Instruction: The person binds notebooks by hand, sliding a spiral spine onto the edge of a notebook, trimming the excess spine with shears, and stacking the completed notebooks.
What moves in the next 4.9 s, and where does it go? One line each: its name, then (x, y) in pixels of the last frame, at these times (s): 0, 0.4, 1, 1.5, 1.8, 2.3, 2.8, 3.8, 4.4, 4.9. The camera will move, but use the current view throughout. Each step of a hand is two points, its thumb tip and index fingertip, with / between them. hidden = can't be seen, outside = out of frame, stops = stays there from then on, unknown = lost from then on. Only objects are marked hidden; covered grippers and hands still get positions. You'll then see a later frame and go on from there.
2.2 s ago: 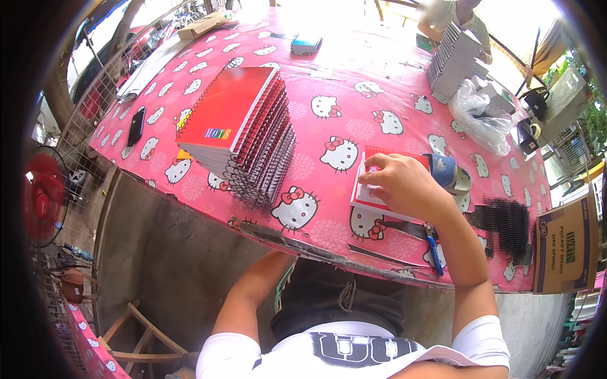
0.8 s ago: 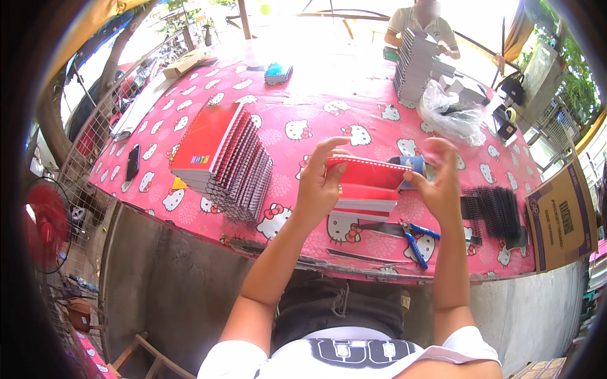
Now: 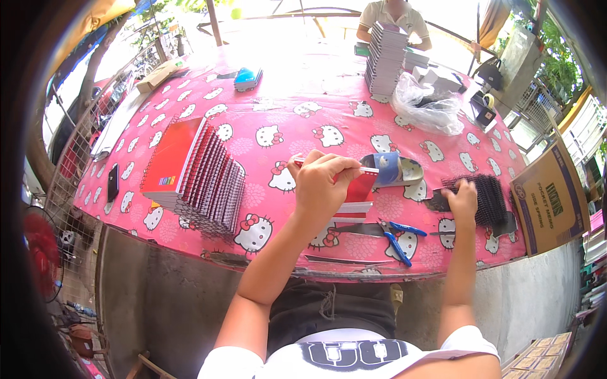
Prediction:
blue slide sandal: (391, 171) (391, 171) (391, 171) (391, 171) (391, 171) (386, 168) (409, 143) (382, 147) (376, 144) (383, 132)
black spiral coil: (455, 186) (434, 184) (395, 184) (377, 175) (372, 176) (383, 180) (381, 180) (367, 171) (364, 163) (359, 164)
left hand: (356, 171)/(354, 166) (356, 175)/(354, 166) (363, 178)/(357, 173) (358, 179)/(352, 177) (357, 182)/(352, 177) (360, 182)/(354, 172) (362, 184)/(352, 165) (346, 176)/(335, 165) (346, 169)/(336, 154) (326, 166)/(318, 151)
right hand: (442, 190)/(453, 184) (434, 179)/(431, 167) (384, 183)/(381, 171) (366, 180)/(374, 170) (371, 180)/(376, 174) (400, 179)/(405, 163) (401, 163)/(397, 138) (392, 161)/(385, 137) (389, 159)/(382, 132) (378, 159)/(367, 131)

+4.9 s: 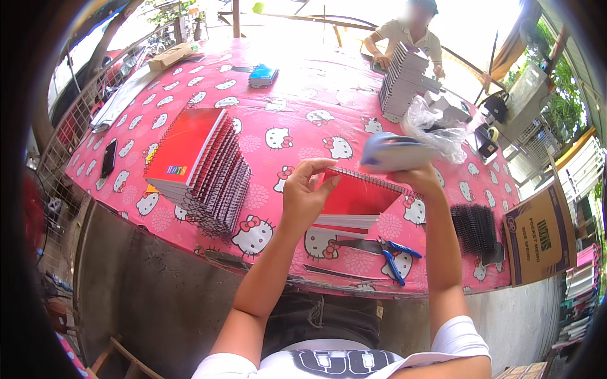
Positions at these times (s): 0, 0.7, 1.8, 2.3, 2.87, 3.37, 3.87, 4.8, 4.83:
red notebook: (358, 195) (337, 179) (341, 200) (195, 130) (187, 142) stops
red notebook: (347, 217) (347, 217) (347, 217) (347, 217) (347, 217) (317, 200) (317, 198) (352, 200) (353, 200)
blue slide sandal: (398, 153) (397, 188) stops
blue-handled cutters: (396, 257) (396, 257) (383, 260) stops
black spiral coil: (372, 181) (354, 178) (360, 206) (231, 144) (209, 144) stops
left hand: (338, 178)/(333, 161) (346, 209)/(340, 204) (346, 232)/(341, 225) (131, 172)/(139, 151) (106, 254)/(86, 248) (285, 200)/(277, 184) (290, 205)/(282, 190) (335, 194)/(336, 168) (336, 195)/(338, 170)
right hand: (388, 178)/(382, 149) (396, 246)/(410, 220) (377, 263)/(382, 240) (231, 101)/(238, 87) (316, 217)/(301, 201) (329, 215)/(315, 209) (328, 213)/(317, 206) (373, 202)/(392, 177) (368, 206)/(385, 183)

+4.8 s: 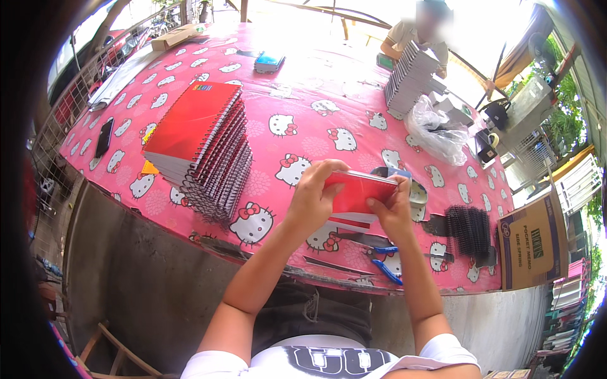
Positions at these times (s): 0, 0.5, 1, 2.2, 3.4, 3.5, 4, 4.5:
blue slide sandal: (403, 185) (403, 185) (403, 185) (403, 185) (427, 173) (425, 159) (399, 159) (371, 144)
black spiral coil: hidden hidden (456, 217) (395, 192) (394, 191) (384, 188) (380, 183) (363, 177)
left hand: (339, 188)/(344, 162) (361, 186)/(364, 167) (372, 183)/(371, 177) (370, 192)/(372, 180) (370, 188)/(365, 173) (369, 188)/(364, 172) (350, 177)/(340, 152) (327, 173)/(322, 150)
right hand: (369, 201)/(388, 179) (358, 201)/(371, 189) (451, 220)/(455, 218) (385, 192)/(393, 183) (414, 179)/(416, 161) (410, 177)/(410, 157) (396, 172)/(393, 156) (380, 171)/(376, 150)

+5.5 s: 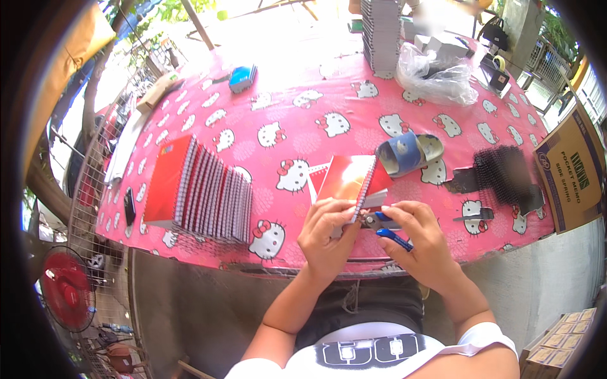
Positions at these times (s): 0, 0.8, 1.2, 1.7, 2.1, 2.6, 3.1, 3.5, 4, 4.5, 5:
red notebook: (345, 184) (145, 174) (166, 179) stops
red notebook: (377, 178) (377, 178) (377, 178) (377, 178) (377, 178) (377, 178) (356, 172) (355, 171) (352, 171) (343, 166) (346, 178)
blue-handled cutters: (387, 228) (409, 225) (409, 226) (421, 222) (430, 219) stops
black spiral coil: (365, 187) (121, 165) (148, 176) stops
left hand: (361, 216)/(351, 213) (118, 213)/(122, 226) (142, 203)/(133, 203) (143, 205)/(131, 203) (139, 223)/(125, 216) (220, 275)/(203, 265) (308, 217)/(304, 208) (309, 218)/(305, 210) (302, 215)/(299, 206) (317, 170)/(304, 150) (328, 180)/(305, 145)
right hand: (383, 242)/(388, 209) (408, 237)/(416, 215) (409, 237)/(417, 214) unknown

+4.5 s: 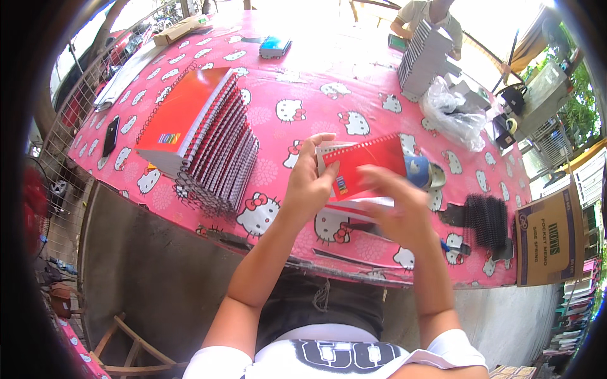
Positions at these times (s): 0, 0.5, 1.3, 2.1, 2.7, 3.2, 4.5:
red notebook: (366, 166) (363, 178) (377, 183) (371, 180) (372, 182) (368, 181) (376, 175)
blue slide sandal: (423, 172) (423, 172) (423, 172) (423, 172) (423, 172) (423, 172) (415, 140)
black spiral coil: hidden hidden (475, 201) (408, 185) (404, 177) (401, 180) (396, 164)
left hand: (340, 161)/(332, 137) (348, 174)/(342, 133) (385, 169)/(383, 165) (387, 177)/(383, 166) (386, 178)/(383, 169) (377, 180)/(381, 167) (373, 160)/(360, 137)
right hand: (367, 192)/(370, 173) (370, 182)/(385, 169) (471, 201)/(477, 200) (405, 185)/(402, 172) (395, 178)/(401, 171) (410, 176)/(411, 167) (415, 157)/(414, 141)

